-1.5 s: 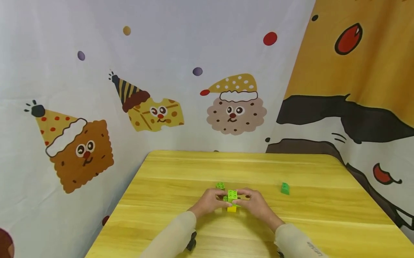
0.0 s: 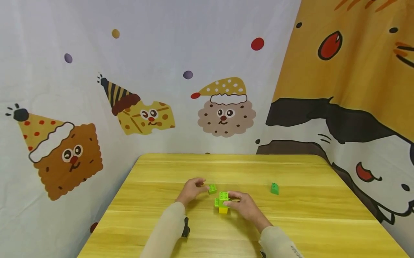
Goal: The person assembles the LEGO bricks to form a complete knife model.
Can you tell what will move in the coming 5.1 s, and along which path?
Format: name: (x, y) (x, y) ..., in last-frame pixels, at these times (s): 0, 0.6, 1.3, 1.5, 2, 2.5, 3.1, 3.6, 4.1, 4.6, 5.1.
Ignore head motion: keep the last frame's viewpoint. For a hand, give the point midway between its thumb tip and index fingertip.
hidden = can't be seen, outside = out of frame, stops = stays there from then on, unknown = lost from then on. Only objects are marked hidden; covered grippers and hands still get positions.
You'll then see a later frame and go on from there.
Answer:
lime green square LEGO brick: (212, 188) (212, 188) (213, 187) (212, 187) (211, 187) (208, 186) (209, 182) (211, 179) (216, 182) (222, 187) (223, 190)
left hand: (209, 185) (209, 187) (212, 189) (211, 190) (211, 191) (207, 189) (209, 183) (211, 181) (217, 184) (222, 189) (224, 192)

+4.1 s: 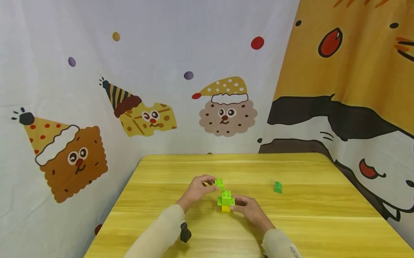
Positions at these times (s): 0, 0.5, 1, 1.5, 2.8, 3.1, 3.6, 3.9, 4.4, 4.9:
lime green square LEGO brick: (219, 183) (224, 188) (226, 191) stops
left hand: (219, 184) (225, 190) (227, 192) (228, 192) (228, 193) (228, 193) (228, 193) (225, 193) (221, 197) (222, 202)

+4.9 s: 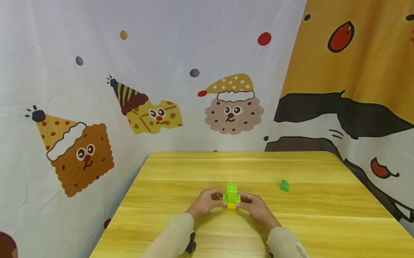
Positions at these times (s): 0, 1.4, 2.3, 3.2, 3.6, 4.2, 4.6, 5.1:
dark green sloped LEGO brick: (285, 186) (285, 186) (285, 186) (284, 186) (284, 186) (283, 186) (275, 185) (259, 178)
right hand: (237, 201) (260, 184) (290, 180) (288, 185) (287, 186) (286, 186) (278, 185) (262, 179)

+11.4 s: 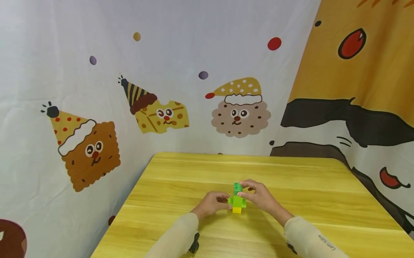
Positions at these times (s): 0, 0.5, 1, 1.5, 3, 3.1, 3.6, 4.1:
lime green square LEGO brick: (237, 196) (237, 197) (237, 197) (237, 196) (238, 192) (238, 191) (236, 188) (237, 187)
dark green sloped LEGO brick: (237, 188) (238, 189) (238, 189) (238, 188) (237, 183) (237, 182) (235, 179) (236, 179)
left hand: (234, 204) (234, 204) (233, 204) (233, 203) (235, 196) stops

